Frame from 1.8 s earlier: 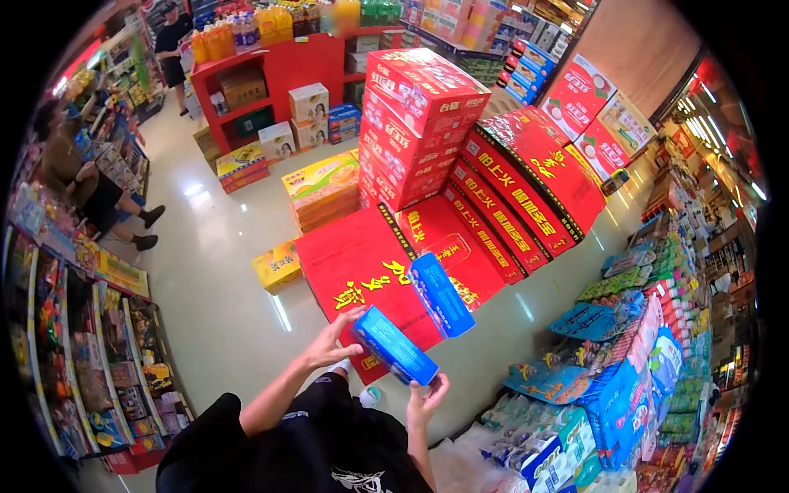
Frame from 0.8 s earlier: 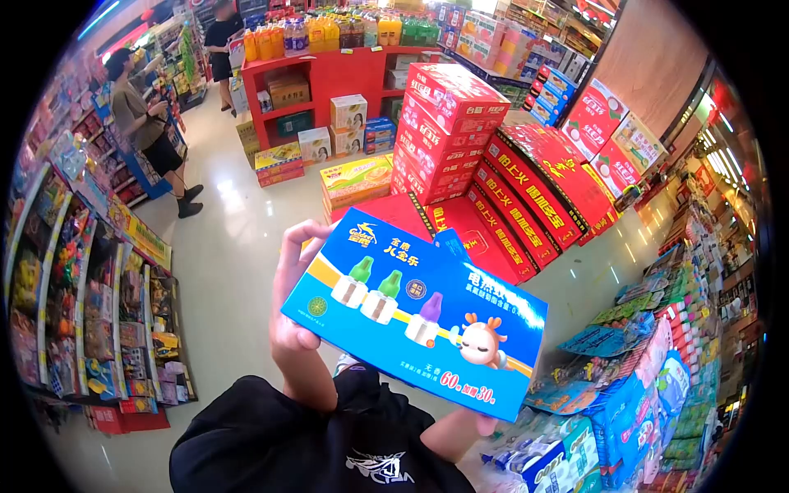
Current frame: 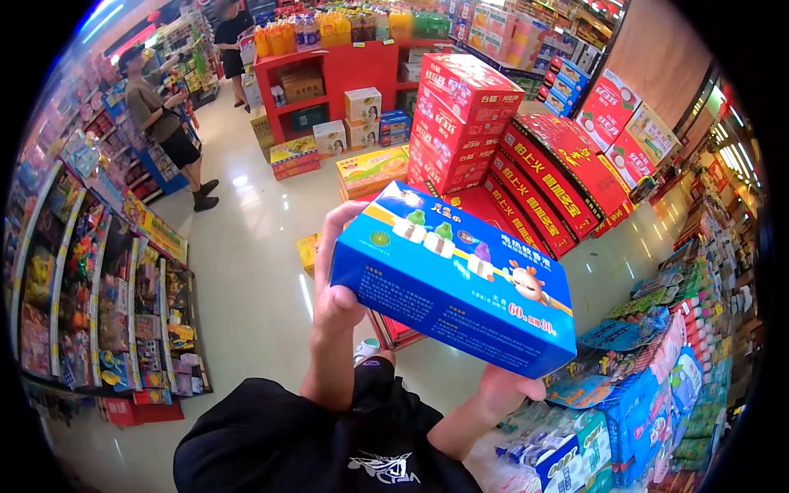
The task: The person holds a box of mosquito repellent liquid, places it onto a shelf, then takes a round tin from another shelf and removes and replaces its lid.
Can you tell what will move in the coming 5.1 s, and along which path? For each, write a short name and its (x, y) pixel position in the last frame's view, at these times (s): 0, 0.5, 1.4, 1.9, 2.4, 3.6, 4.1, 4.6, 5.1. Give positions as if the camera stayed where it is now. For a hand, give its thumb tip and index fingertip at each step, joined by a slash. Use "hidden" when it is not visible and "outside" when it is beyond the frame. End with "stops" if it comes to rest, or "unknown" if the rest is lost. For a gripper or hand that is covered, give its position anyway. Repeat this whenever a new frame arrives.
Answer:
blue mosquito repellent box: (452, 279) (464, 292) (461, 305) (439, 307) (448, 337) outside outside outside outside
left hand: (341, 299)/(363, 205) (348, 308)/(363, 231) (332, 355)/(348, 261) (335, 393)/(310, 276) (325, 420)/(342, 309) (374, 438)/(415, 386) outside/(341, 466) outside outside
right hand: (535, 385)/(544, 314) (542, 393)/(560, 333) (540, 407)/(560, 343) (556, 391)/(554, 341) (539, 425)/(550, 375) outside outside outside unknown

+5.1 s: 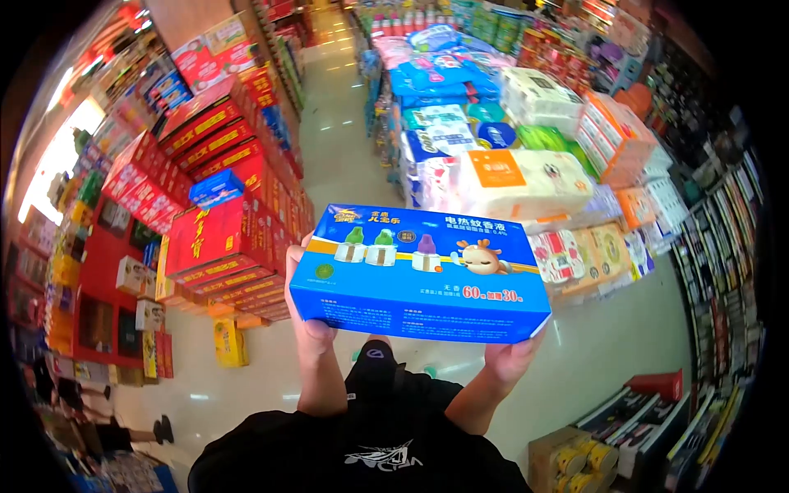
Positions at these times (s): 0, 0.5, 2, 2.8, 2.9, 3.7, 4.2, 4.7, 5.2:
blue mosquito repellent box: (419, 271) (513, 252) outside outside outside hidden hidden hidden hidden
left hand: (312, 328)/(314, 260) (410, 246)/(436, 194) (547, 489)/(590, 460) outside outside unknown
right hand: (527, 344)/(526, 293) (566, 355)/(578, 313) outside outside unknown

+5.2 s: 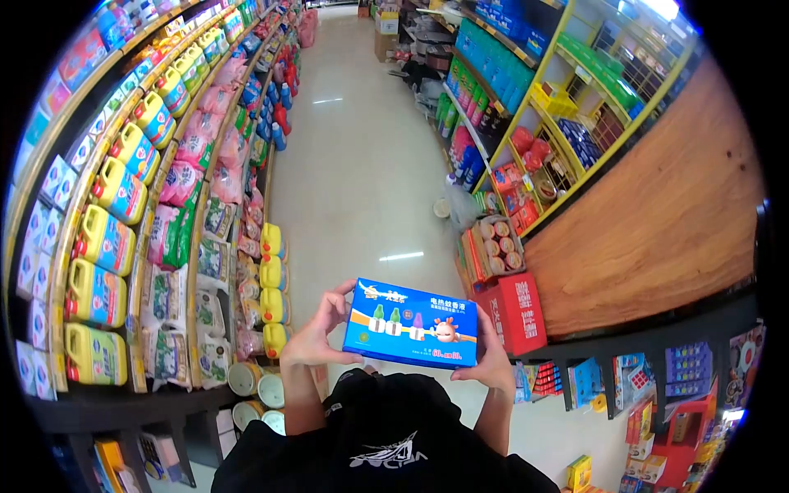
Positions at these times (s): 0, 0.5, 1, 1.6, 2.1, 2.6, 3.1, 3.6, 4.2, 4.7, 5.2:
blue mosquito repellent box: (411, 324) (377, 278) (387, 220) (399, 160) (379, 107) (391, 92) (419, 73) (434, 49) (493, 25) (493, 26) (485, 27)
left hand: (361, 362)/(344, 312) (318, 279)/(307, 245) (352, 194)/(348, 168) (367, 117)/(366, 108) (354, 72)/(347, 67) (371, 51)/(368, 51) (409, 35)/(407, 36) (425, 15)/(423, 14) (466, 1)/outside (468, 4)/outside (415, 55)/(421, 59)
right hand: (448, 379)/(473, 303) (392, 288)/(414, 228) (411, 201)/(428, 172) (419, 129)/(433, 115) (391, 70)/(416, 66) (400, 58)/(415, 59) (431, 48)/(445, 47) (448, 26)/(449, 18) (478, 13)/(490, 10) (480, 13)/(493, 11) (413, 69)/(420, 74)

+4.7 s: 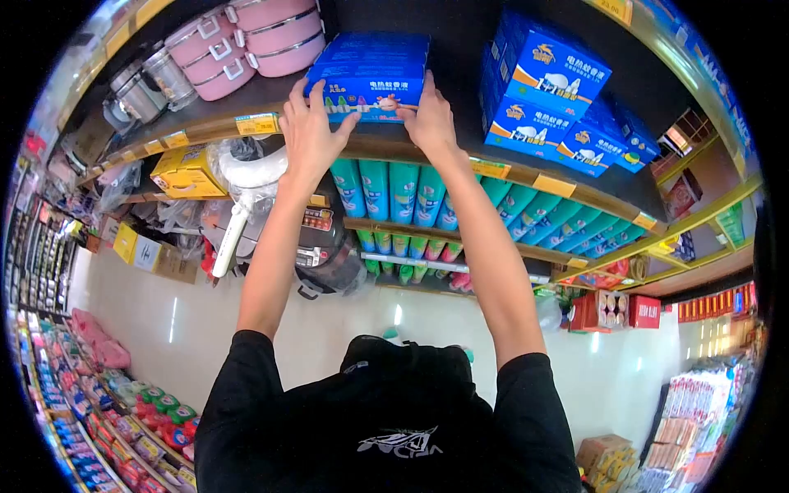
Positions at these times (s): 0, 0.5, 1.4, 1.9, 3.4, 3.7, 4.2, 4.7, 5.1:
blue mosquito repellent box: (366, 94) (349, 110) hidden hidden hidden hidden hidden hidden hidden
left hand: (352, 113)/(321, 82) (412, 352)/(427, 343) (556, 384)/(557, 381) (582, 418)/(576, 416) (651, 442)/(650, 443) (658, 443)/(656, 442) (666, 439)/(662, 435) (688, 417)/(682, 420) (693, 405)/(691, 402)
right hand: (402, 111)/(432, 74) (461, 372)/(473, 359) (528, 427)/(511, 422) (508, 431)/(501, 435) (612, 468)/(611, 467) (630, 465)/(629, 463) (650, 446)/(649, 445) (664, 425)/(662, 426) (680, 410)/(679, 409)

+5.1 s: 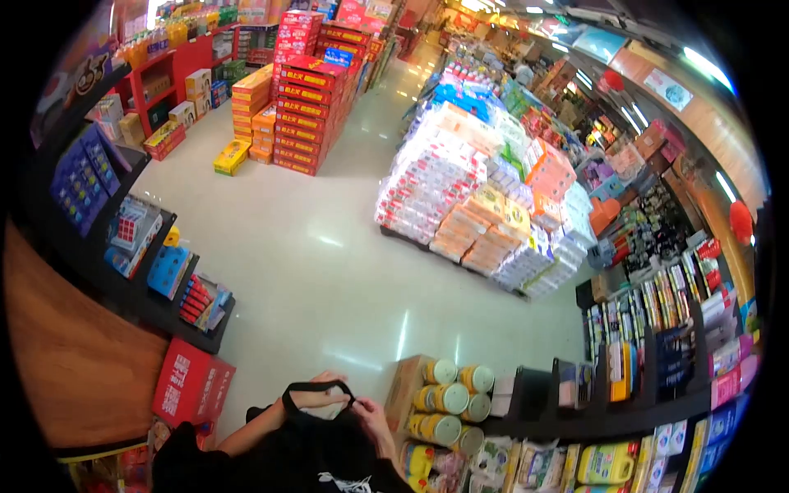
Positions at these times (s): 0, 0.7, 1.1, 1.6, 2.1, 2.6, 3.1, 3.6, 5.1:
left hand: (347, 399)/(347, 383) (390, 296)/(385, 295) (373, 262)/(370, 266) (352, 203)/(348, 206) (327, 178)/(327, 181) (347, 147)/(345, 150) (360, 130)/(358, 132) (332, 109)/(330, 113) (323, 47)/(321, 50)
right hand: (353, 404)/(352, 399) (391, 301)/(389, 301) (393, 277)/(395, 277) (363, 220)/(362, 220) (339, 193)/(336, 196) (351, 160)/(348, 163) (362, 140)/(359, 143) (347, 125)/(346, 128) (347, 57)/(355, 56)

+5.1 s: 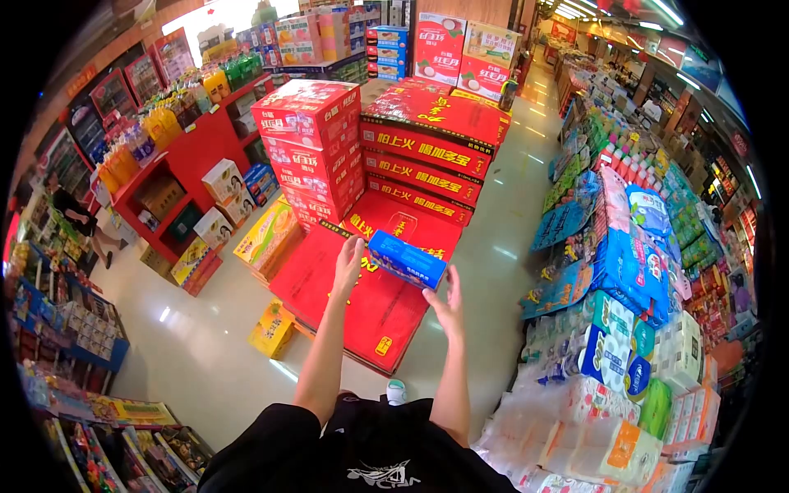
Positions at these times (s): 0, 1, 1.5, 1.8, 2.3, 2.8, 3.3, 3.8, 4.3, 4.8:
blue mosquito repellent box: (407, 260) (408, 293) (388, 296) (406, 324) (435, 325) (467, 317) (440, 314) (396, 313) (361, 319) (335, 337)
left hand: (358, 240)/(358, 235) (374, 363)/(334, 256) (331, 350)/(278, 261) (343, 390)/(275, 268) (360, 403)/(333, 260) (398, 373)/(394, 249) (369, 360)/(370, 248) (321, 352)/(330, 243) (285, 349)/(304, 251) (257, 352)/(298, 261)
right hand: (425, 293)/(452, 267) (479, 253)/(472, 232) (464, 362)/(466, 248) (483, 381)/(483, 266) (495, 382)/(515, 278) (513, 384)/(537, 287) (492, 386)/(515, 284) (447, 387)/(479, 284) (400, 399)/(445, 305) (349, 420)/(415, 337)

